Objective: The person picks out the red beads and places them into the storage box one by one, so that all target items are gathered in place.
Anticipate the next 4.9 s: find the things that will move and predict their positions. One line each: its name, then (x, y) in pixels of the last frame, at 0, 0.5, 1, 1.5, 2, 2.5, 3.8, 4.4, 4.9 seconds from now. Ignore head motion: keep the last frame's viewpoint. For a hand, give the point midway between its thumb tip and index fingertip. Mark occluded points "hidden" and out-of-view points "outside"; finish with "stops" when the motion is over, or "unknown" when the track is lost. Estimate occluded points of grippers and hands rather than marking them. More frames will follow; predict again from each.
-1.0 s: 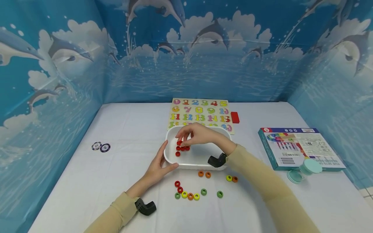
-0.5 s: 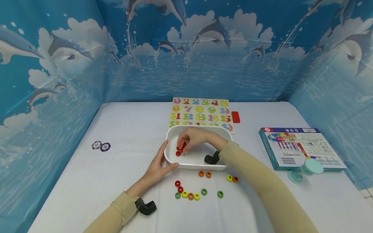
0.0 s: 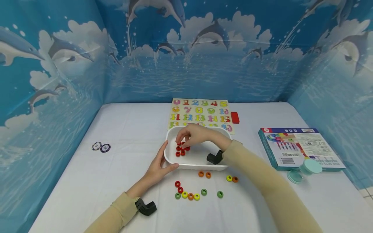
red bead: (178, 184) (178, 184) (178, 184) (179, 184) (186, 174) (185, 138) (187, 153) stops
right hand: (185, 145) (188, 164) (181, 183) (182, 186) (189, 176) (190, 138) (189, 142) (187, 180) (180, 190)

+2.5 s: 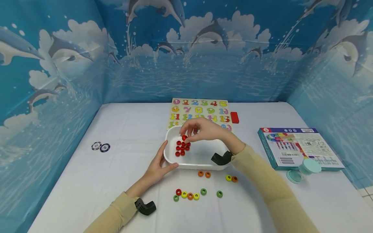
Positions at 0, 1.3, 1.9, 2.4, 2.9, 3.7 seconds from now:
red bead: (184, 138) (187, 153) stops
red bead: (178, 192) (178, 192) (178, 192) (178, 192) (180, 188) (191, 133)
right hand: (189, 137) (189, 142) (186, 179) (180, 190) (183, 190) (196, 133)

